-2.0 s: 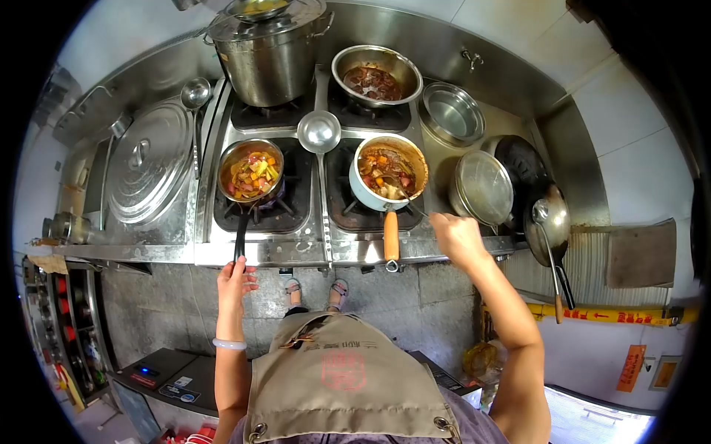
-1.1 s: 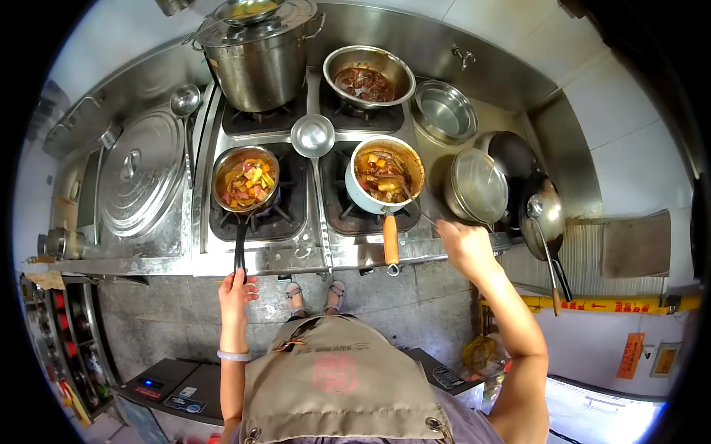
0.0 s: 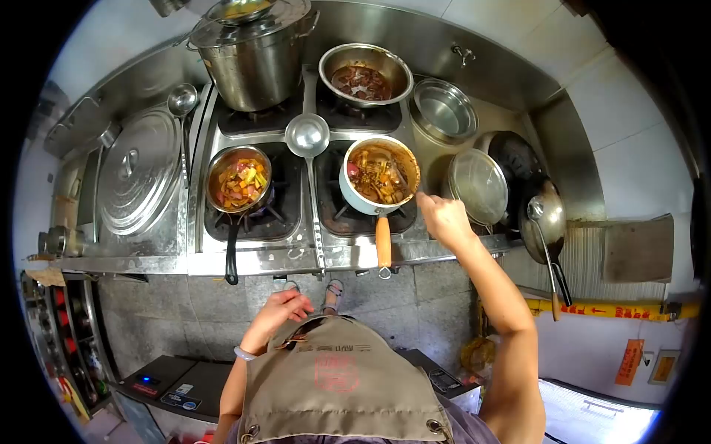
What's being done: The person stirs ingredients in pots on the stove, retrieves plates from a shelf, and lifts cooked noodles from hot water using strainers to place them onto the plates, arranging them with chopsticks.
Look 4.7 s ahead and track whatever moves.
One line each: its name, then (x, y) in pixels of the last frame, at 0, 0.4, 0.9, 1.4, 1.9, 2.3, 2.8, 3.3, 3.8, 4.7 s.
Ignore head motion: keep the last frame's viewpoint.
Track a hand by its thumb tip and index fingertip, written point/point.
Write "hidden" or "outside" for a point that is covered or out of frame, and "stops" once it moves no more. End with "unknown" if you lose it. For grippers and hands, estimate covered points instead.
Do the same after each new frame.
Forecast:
small steel ladle: (391, 185) (396, 203) (385, 181) (408, 205) (394, 199) (388, 192) (395, 177) (380, 185) (389, 188) (393, 194)
left hand: (303, 294)/(308, 300) (298, 298)/(303, 304) (288, 298)/(294, 305) (286, 295)/(291, 302) (282, 299)/(287, 305) (281, 299)/(284, 304) (283, 298)/(286, 305) (281, 302)/(285, 308) (282, 302)/(285, 307) (319, 295)/(320, 300)
right hand: (429, 206)/(426, 202) (434, 232)/(438, 235) (411, 202)/(411, 202) (459, 227)/(456, 223) (438, 220)/(434, 217) (431, 226)/(424, 215) (430, 210)/(431, 209) (416, 207)/(414, 203) (430, 216)/(422, 203) (419, 201)/(419, 203)

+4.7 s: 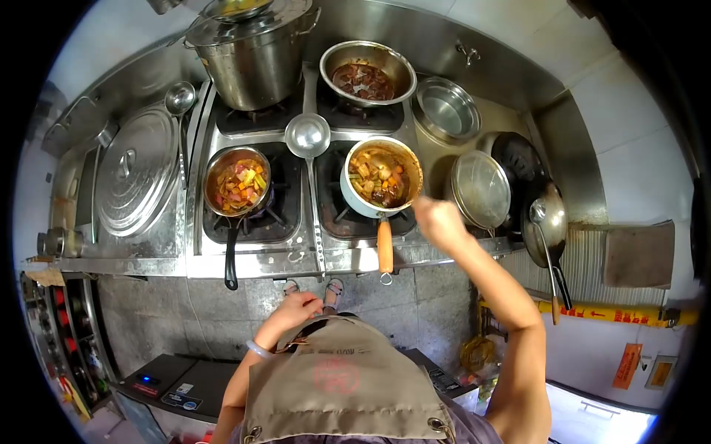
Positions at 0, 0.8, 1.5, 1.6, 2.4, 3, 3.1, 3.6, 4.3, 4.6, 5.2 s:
small steel ladle: (396, 199) (394, 206) (401, 203) (391, 189) (411, 207) (407, 200) (403, 207) (405, 189) (391, 184) (392, 193) (398, 181)
left hand: (320, 299)/(320, 304) (263, 326)/(269, 335) (258, 334)/(266, 342) (261, 333)/(268, 342) (265, 331)/(270, 336) (264, 328)/(270, 333) (271, 324)/(275, 329) (397, 263)/(400, 267) stops
right hand: (422, 207)/(422, 208) (434, 233)/(433, 230) (437, 227)/(434, 218) (430, 215)/(430, 207) (463, 231)/(452, 217) (444, 232)/(443, 229) (446, 235)/(446, 232) (437, 216)/(437, 214) (427, 217)/(428, 217) (427, 220)/(430, 221) (429, 213)/(431, 213)

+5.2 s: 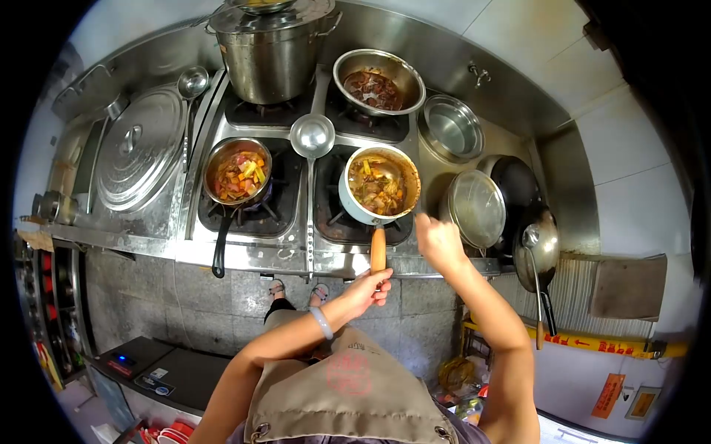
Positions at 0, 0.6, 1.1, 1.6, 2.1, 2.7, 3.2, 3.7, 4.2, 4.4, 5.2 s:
small steel ladle: (397, 190) (413, 218) (401, 192) (393, 188) (399, 214) (391, 210) (394, 202) (413, 225) (395, 216) stops
left hand: (390, 269)/(388, 274) (392, 269)/(389, 275) (400, 270)/(394, 279) (398, 272)/(393, 280) (399, 272)/(393, 279) (399, 272)/(393, 280) (400, 272)/(393, 278) (398, 271)/(391, 279) (389, 282)/(387, 291) (313, 316)/(315, 318) (190, 261)/(196, 264)
right hand: (424, 224)/(426, 225) (458, 243)/(456, 236) (428, 224)/(431, 224) (430, 194)/(423, 202) (435, 238)/(434, 235) (424, 236)/(426, 237) (424, 221)/(425, 221) (456, 247)/(455, 247) (437, 269)/(444, 234) (423, 307)/(420, 304) (319, 292)/(313, 291)

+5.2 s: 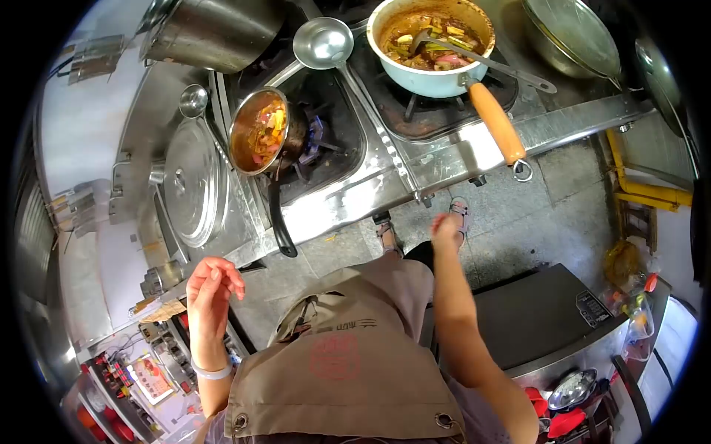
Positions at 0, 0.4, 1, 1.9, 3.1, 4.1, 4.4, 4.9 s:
small steel ladle: (472, 58) (472, 58) (472, 58) (459, 66) (267, 129) (249, 153) (245, 165) (270, 139)
left hand: (215, 266)/(228, 264) (214, 275)/(225, 275) (228, 259)/(241, 267) (229, 253)/(239, 260) (280, 223)/(296, 236) (281, 222)/(291, 237) (282, 215)/(287, 232) (291, 212)/(286, 232)
right hand: (447, 209)/(439, 211) (395, 210)/(383, 213) (528, 51)/outside (485, 68)/(502, 66) (270, 140)/(257, 141) (227, 180)/(224, 181) (233, 200)/(226, 200) (280, 188)/(268, 187)

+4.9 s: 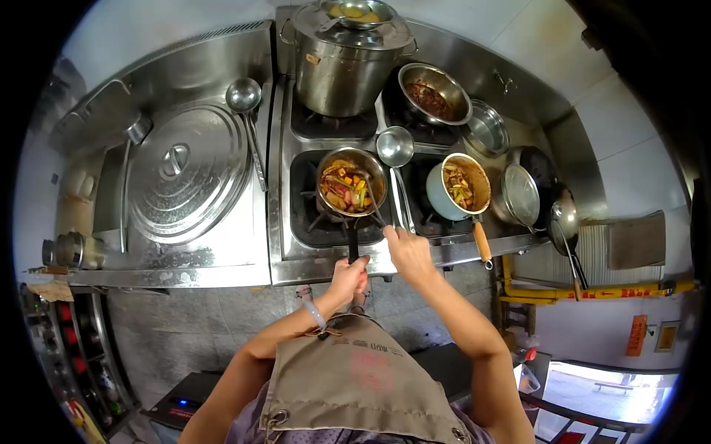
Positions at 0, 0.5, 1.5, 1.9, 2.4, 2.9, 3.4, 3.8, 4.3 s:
steel saucepan with black handle: (351, 184) (358, 183) (356, 189) (361, 193) (378, 192) (346, 191) stops
small steel ladle: (372, 199) (390, 197) (390, 205) (403, 203) (489, 194) (492, 198) (396, 195) (381, 213) (359, 217)
left hand: (369, 255)/(358, 268) (367, 262)/(357, 277) (363, 266)/(353, 279) (365, 267)/(353, 281) (376, 264)/(362, 278) (355, 260)/(345, 274) (364, 258)/(352, 272) (370, 258)/(360, 271) (374, 255)/(367, 269)
right hand: (396, 238)/(395, 234) (435, 218)/(434, 224) (433, 218)/(435, 222) (452, 219)/(451, 225) (522, 220)/(520, 223) (498, 234)/(504, 235) (448, 223)/(444, 228) (420, 217)/(423, 216) (398, 227)/(399, 226)

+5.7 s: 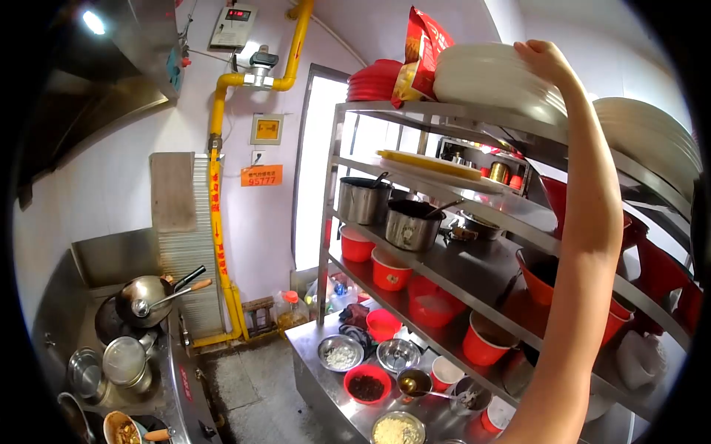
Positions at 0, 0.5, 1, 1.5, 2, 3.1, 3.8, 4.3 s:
large white plate: hidden (496, 23) (224, 134) (209, 287) (185, 319) (153, 390) hidden hidden
large white plate: hidden hidden (507, 66) (507, 66) (501, 40) hidden hidden hidden

